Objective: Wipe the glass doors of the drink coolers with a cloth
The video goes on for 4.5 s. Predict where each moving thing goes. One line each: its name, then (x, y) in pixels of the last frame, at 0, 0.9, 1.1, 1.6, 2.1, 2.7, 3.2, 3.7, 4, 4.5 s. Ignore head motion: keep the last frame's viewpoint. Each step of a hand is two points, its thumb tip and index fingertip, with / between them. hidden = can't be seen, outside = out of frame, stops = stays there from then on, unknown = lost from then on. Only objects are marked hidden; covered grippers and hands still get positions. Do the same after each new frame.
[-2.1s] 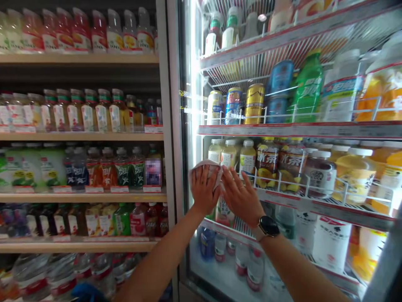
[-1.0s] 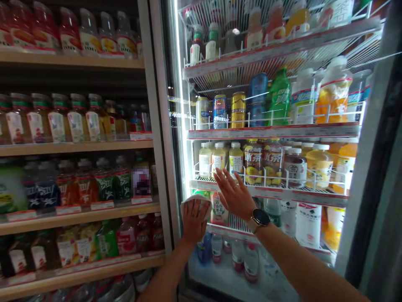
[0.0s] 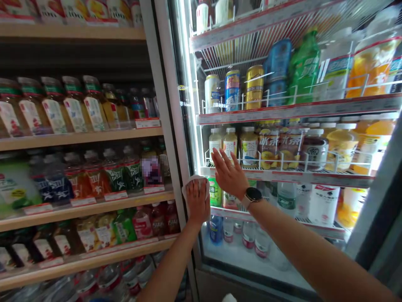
light gray cloth: (195, 188) (199, 175) (196, 152) (202, 196) (199, 160) (201, 182) (202, 192) (197, 163) (200, 185) (199, 164)
left hand: (206, 193)/(204, 180) (207, 182)/(204, 168) (206, 158)/(202, 144) (208, 201)/(207, 189) (210, 167)/(207, 153) (210, 182)/(204, 172) (212, 196)/(212, 183) (208, 162)/(207, 149) (210, 186)/(210, 175) (207, 164)/(203, 151)

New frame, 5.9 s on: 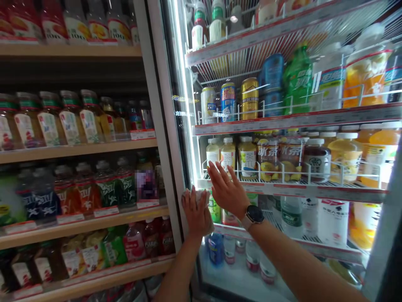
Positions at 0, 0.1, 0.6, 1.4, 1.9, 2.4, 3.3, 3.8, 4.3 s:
light gray cloth: (197, 203) (191, 184) (196, 197) (198, 190) (201, 202) (214, 169) (235, 164) (239, 198) (298, 181)
left hand: (203, 205)/(205, 191) (201, 187)/(201, 173) (205, 203)/(205, 190) (207, 197)/(205, 183) (212, 210)/(215, 196) (230, 172)/(232, 155) (246, 167)/(252, 148) (252, 205)/(255, 187) (300, 196)/(288, 170)
right hand: (213, 185)/(207, 168) (212, 185)/(206, 168) (213, 186)/(206, 168) (213, 185)/(206, 168) (215, 189)/(207, 172) (259, 187)/(258, 166) (260, 189)/(262, 169) (264, 194)/(264, 173) (327, 229)/(310, 191)

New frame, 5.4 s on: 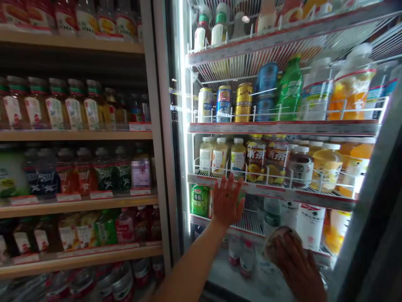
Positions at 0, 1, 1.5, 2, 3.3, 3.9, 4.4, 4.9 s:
light gray cloth: (281, 243) (261, 184) (261, 209) (329, 166) (366, 247) (345, 233) (338, 157) (250, 237)
right hand: (280, 257)/(276, 242) (250, 197)/(253, 181) (257, 220)/(253, 207) (312, 180)/(320, 157) (346, 251)/(369, 239) (318, 238)/(345, 228) (316, 175)/(332, 152) (259, 248)/(245, 233)

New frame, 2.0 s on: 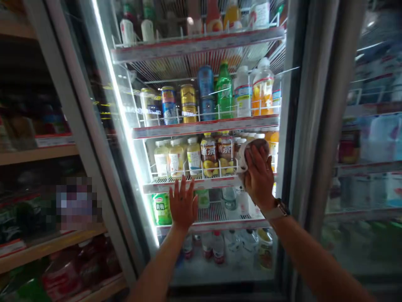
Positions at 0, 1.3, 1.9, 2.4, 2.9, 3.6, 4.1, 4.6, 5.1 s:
light gray cloth: (252, 156) (284, 209) (273, 203) (256, 148) (213, 232) (179, 204) (162, 196) (158, 210) (155, 171)
right hand: (245, 169)/(246, 151) (276, 216)/(284, 203) (260, 213)/(272, 199) (247, 165)/(251, 146) (221, 239)/(208, 231) (186, 214)/(170, 203) (170, 206)/(153, 196) (165, 222)/(151, 212) (159, 189)/(143, 176)

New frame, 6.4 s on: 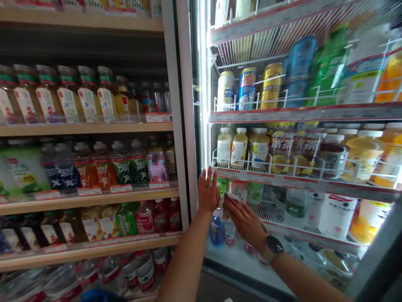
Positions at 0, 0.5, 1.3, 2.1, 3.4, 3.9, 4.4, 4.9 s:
light gray cloth: (230, 206) (228, 181) (229, 203) (230, 181) (234, 179) (231, 207) (229, 187) (229, 193)
right hand: (236, 216)/(223, 205) (232, 193)/(223, 178) (235, 215)/(223, 204) (234, 194)/(223, 180) (234, 192)/(224, 179) (237, 218)/(224, 206) (234, 201)/(223, 186) (232, 201)/(220, 192)

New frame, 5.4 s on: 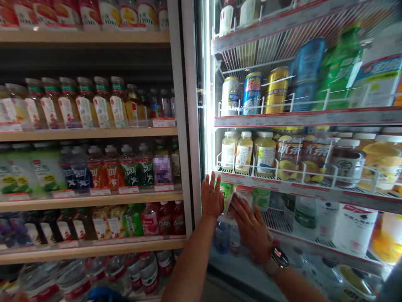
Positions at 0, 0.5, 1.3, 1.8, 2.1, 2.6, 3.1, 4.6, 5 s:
light gray cloth: (237, 206) (231, 169) (233, 179) (236, 192) (234, 183) (240, 186) (243, 217) (238, 188) (236, 208)
right hand: (241, 218)/(228, 205) (235, 183)/(227, 169) (237, 193)/(228, 178) (240, 203)/(228, 190) (236, 196)/(227, 182) (242, 199)/(233, 186) (248, 232)/(236, 218) (240, 203)/(233, 188) (240, 223)/(228, 208)

